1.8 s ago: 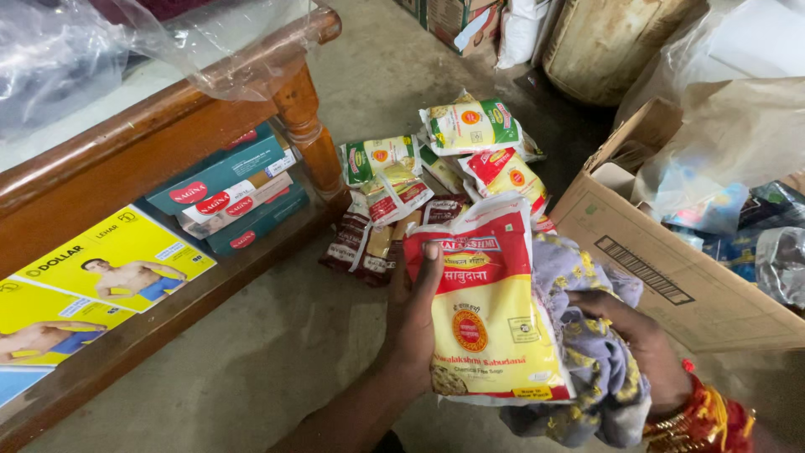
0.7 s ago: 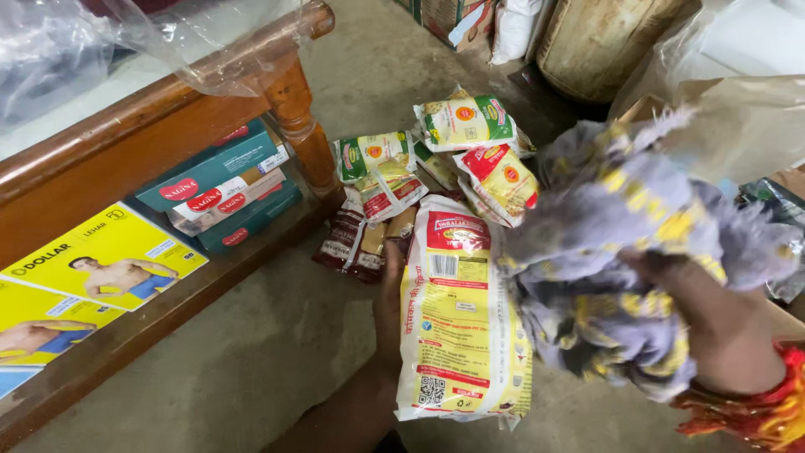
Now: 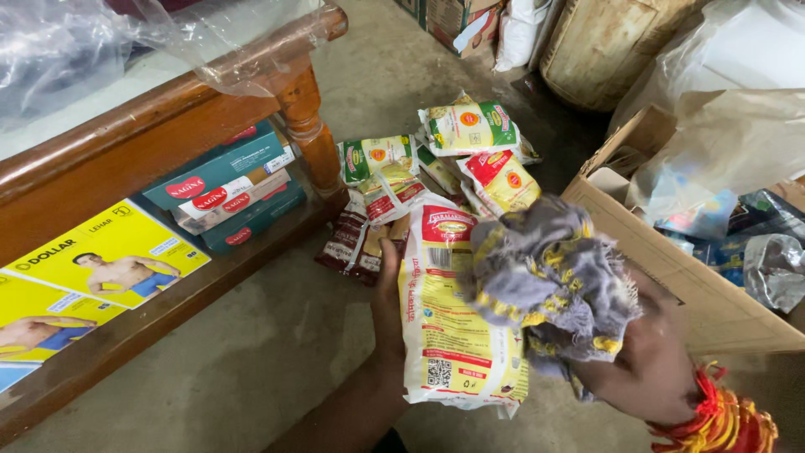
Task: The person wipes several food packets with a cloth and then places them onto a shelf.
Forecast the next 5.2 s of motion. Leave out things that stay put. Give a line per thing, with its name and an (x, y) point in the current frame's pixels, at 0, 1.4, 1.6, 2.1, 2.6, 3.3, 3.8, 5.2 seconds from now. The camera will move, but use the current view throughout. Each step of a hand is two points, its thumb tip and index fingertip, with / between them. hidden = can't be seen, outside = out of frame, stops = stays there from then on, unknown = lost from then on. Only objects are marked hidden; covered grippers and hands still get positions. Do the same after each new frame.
red and yellow sabudana packet: (460, 308) (464, 306) (465, 305) (459, 301) (461, 300) (470, 308) (476, 312) (468, 296)
purple and yellow cloth: (553, 279) (525, 332) (550, 312) (564, 341) (591, 336) (604, 260) (595, 284) (526, 325)
left hand: (383, 234)/(468, 232) (407, 240)/(490, 232) (399, 237)/(479, 230) (388, 234)/(451, 213) (382, 226)/(439, 206) (400, 234)/(474, 226) (398, 236)/(488, 230) (386, 234)/(470, 217)
right hand: (576, 357)/(577, 274) (554, 382)/(546, 330) (568, 384)/(572, 312) (589, 375)/(591, 320) (621, 353)/(621, 298) (634, 294)/(618, 243) (631, 284)/(617, 233) (573, 380)/(538, 337)

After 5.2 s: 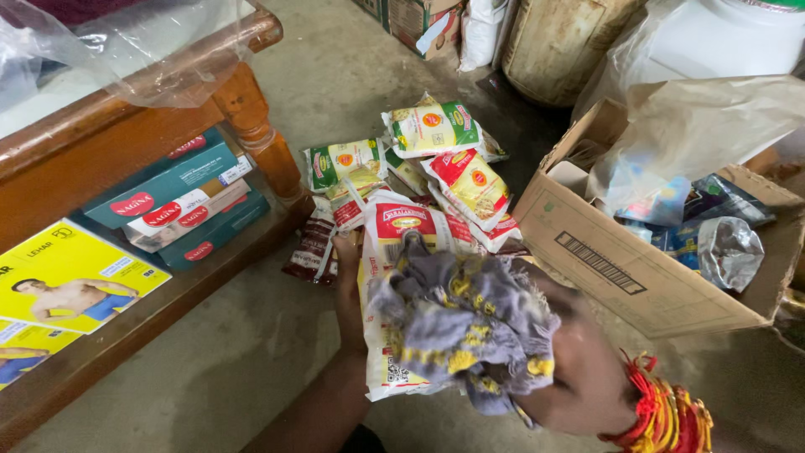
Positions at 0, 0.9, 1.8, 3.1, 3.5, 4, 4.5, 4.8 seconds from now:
purple and yellow cloth: (465, 321) (514, 290) (497, 385) hidden hidden hidden hidden hidden
left hand: (331, 238)/(415, 217) (328, 235)/(407, 220) (309, 231)/(389, 204) unknown
right hand: (511, 373)/(474, 333) (533, 329)/(521, 298) (532, 423)/(499, 360) unknown

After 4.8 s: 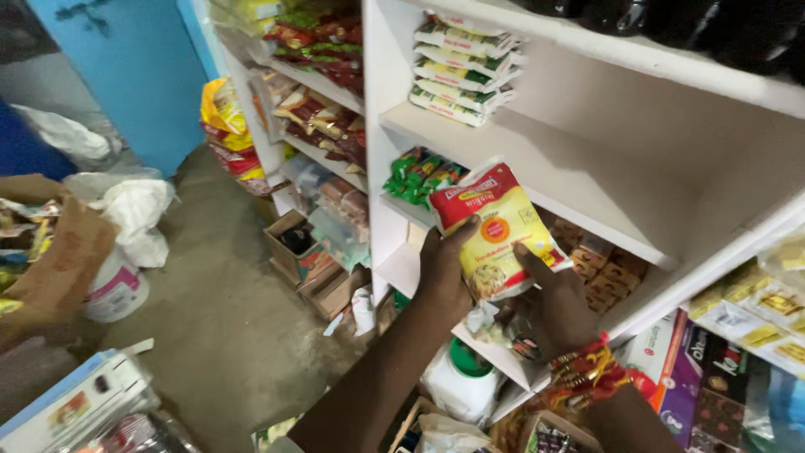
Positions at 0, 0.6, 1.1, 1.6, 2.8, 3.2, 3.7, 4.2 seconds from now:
red and yellow sabudana packet: (497, 232) (533, 131) (528, 125) (519, 126) hidden hidden hidden hidden
left hand: (474, 221)/(472, 211) (518, 123)/(513, 132) (500, 128)/(497, 138) (493, 123)/(487, 132) outside outside outside outside
right hand: (521, 250)/(513, 243) (566, 119)/(553, 125) (565, 116)/(563, 129) (543, 121)/(567, 135) outside outside outside outside

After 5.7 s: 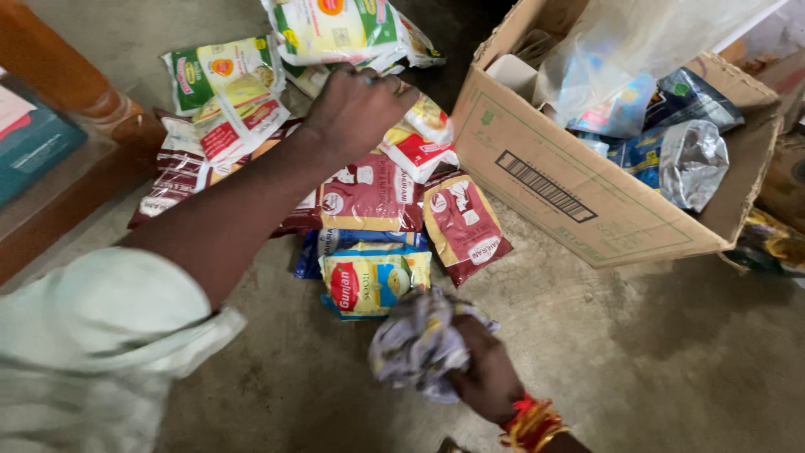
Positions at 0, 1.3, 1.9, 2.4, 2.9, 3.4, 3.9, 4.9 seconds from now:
purple and yellow cloth: (421, 342) (232, 272) hidden (302, 251) hidden (297, 319) outside (433, 308)
red and yellow sabudana packet: (409, 116) (283, 342) (225, 340) (300, 373) (312, 380) (319, 372) (302, 349) (313, 337)
left hand: (381, 111)/(400, 95) (122, 277)/(272, 266) (64, 277)/(258, 239) (118, 267)/(303, 251) (127, 276)/(304, 244) (142, 274)/(311, 251) (121, 270)/(307, 239) (120, 262)/(321, 238)
right hand: (448, 372)/(440, 330) (380, 289)/(383, 176) (318, 448)/(322, 314) (398, 296)/(399, 205) (406, 417)/(385, 335) (434, 320)/(405, 225) (437, 403)/(453, 308) (481, 323)/(485, 229)

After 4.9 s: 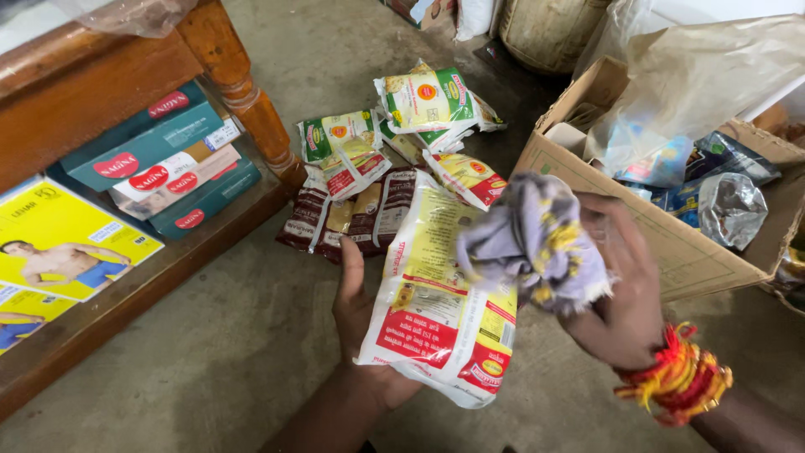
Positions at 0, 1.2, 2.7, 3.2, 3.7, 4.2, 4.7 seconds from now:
purple and yellow cloth: (535, 245) (538, 226) (593, 221) (640, 206) (489, 219) (516, 239) (474, 340)
red and yellow sabudana packet: (443, 292) (481, 279) (482, 278) (460, 270) (456, 282) (456, 273) (448, 258)
left hand: (342, 238)/(450, 231) (452, 287)/(431, 231) (483, 300)/(474, 273) (461, 292)/(454, 262) (378, 266)/(418, 243) (370, 274)/(398, 236) (356, 255)/(400, 236)
right hand: (553, 294)/(557, 227) (523, 255)/(484, 249) (539, 274)/(542, 254) (645, 205)/(658, 170) (539, 276)/(509, 191) (555, 301)/(524, 209) (536, 380)/(458, 320)

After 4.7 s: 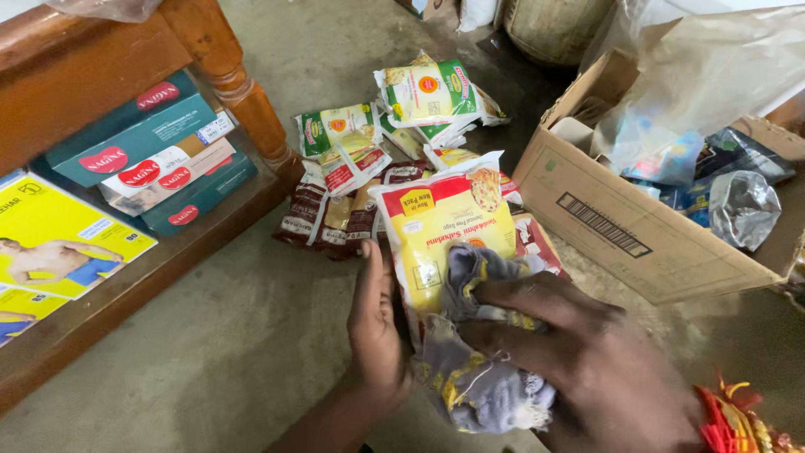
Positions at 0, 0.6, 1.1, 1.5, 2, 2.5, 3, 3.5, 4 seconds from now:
purple and yellow cloth: (484, 346) (463, 311) (534, 266) (511, 345) (487, 285) (495, 299) (482, 368) (470, 317) (478, 263)
red and yellow sabudana packet: (455, 258) (446, 249) (441, 267) (439, 259) (448, 262) (453, 265) (451, 250) (446, 256) (443, 270)
left hand: (359, 255)/(405, 235) (357, 249)/(405, 231) (353, 257)/(385, 226) (353, 254)/(384, 224) (369, 260)/(399, 236) (376, 260)/(417, 238) (347, 252)/(396, 227) (352, 246)/(410, 226) (359, 258)/(406, 225)
right hand: (549, 388)/(468, 325) (525, 370)/(469, 292) (562, 288)/(542, 205) (554, 389)/(496, 324) (546, 333)/(499, 254) (534, 347)/(491, 254) (537, 406)/(452, 353) (526, 366)/(468, 301) (527, 293)/(491, 208)

